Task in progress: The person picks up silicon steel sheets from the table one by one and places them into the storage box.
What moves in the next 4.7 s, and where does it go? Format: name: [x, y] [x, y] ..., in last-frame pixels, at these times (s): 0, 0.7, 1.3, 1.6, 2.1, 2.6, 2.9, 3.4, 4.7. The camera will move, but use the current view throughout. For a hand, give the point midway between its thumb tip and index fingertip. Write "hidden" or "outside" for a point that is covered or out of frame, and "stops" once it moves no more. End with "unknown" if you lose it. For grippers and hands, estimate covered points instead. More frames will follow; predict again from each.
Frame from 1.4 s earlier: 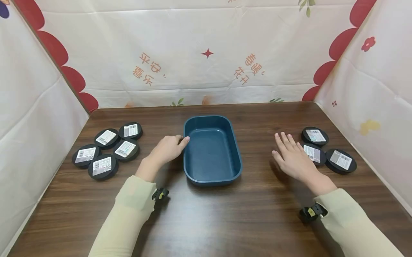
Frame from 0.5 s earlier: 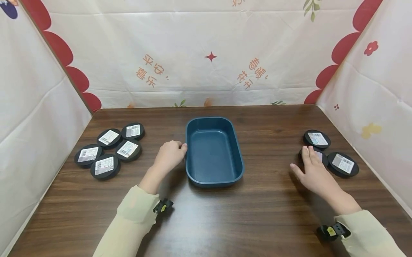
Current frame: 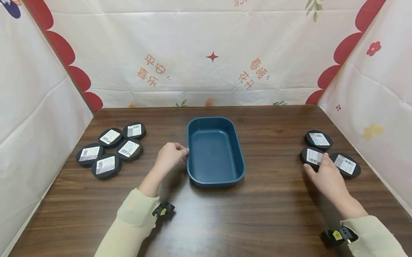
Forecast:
black round silicon steel sheet with label: [313, 157] [313, 157] [311, 155] [309, 154] [307, 154] [305, 156] [303, 157] [294, 148] [250, 141]
right hand: [323, 158] [324, 160] [320, 159] [318, 157] [317, 158] [314, 157] [312, 157] [302, 148] [256, 141]

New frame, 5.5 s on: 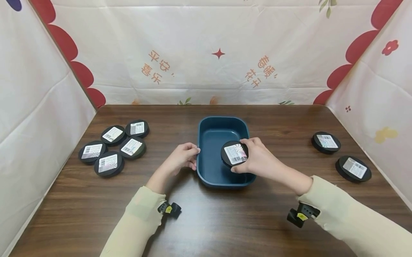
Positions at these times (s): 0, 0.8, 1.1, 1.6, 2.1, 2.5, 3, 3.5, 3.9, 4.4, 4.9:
black round silicon steel sheet with label: [235, 153] [226, 161] [224, 164] [223, 168] stops
right hand: [243, 155] [236, 161] [233, 165] [232, 169] [232, 171] [232, 171] [232, 172] [232, 171] [231, 162] [241, 156] [255, 154]

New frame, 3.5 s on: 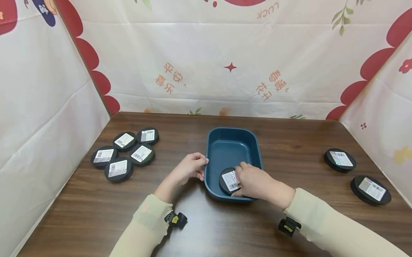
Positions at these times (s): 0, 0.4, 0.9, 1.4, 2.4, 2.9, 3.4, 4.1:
right hand: [241, 183] [239, 173] [250, 167] [265, 166] [293, 167] [308, 168] [326, 168] [345, 172]

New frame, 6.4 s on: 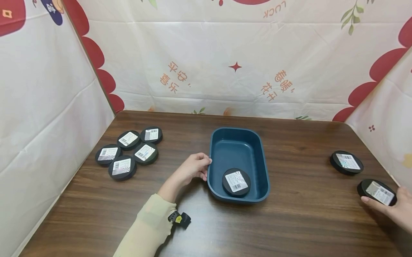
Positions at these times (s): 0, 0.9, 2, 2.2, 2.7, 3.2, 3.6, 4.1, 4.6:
black round silicon steel sheet with label: [378, 193] [378, 192] [381, 189] [378, 187] [369, 181] [358, 180] [352, 178] [339, 178] [323, 176]

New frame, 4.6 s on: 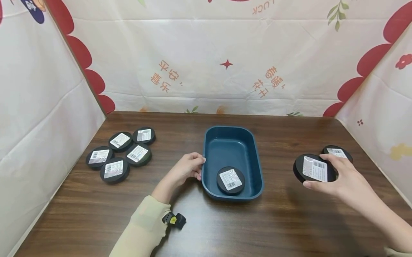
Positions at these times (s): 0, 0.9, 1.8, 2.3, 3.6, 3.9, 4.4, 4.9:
black round silicon steel sheet with label: [315, 169] [281, 164] [251, 168] [240, 170] [231, 176] stops
right hand: [320, 168] [284, 164] [256, 167] [244, 169] [236, 177] stops

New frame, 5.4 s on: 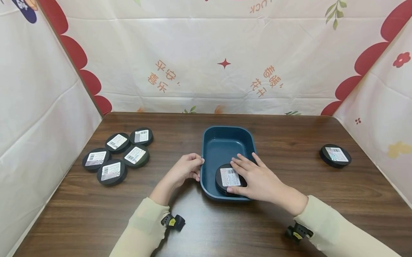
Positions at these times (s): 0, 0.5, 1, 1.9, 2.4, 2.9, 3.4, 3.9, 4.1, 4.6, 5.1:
right hand: [235, 176] [245, 170] [256, 169] unknown

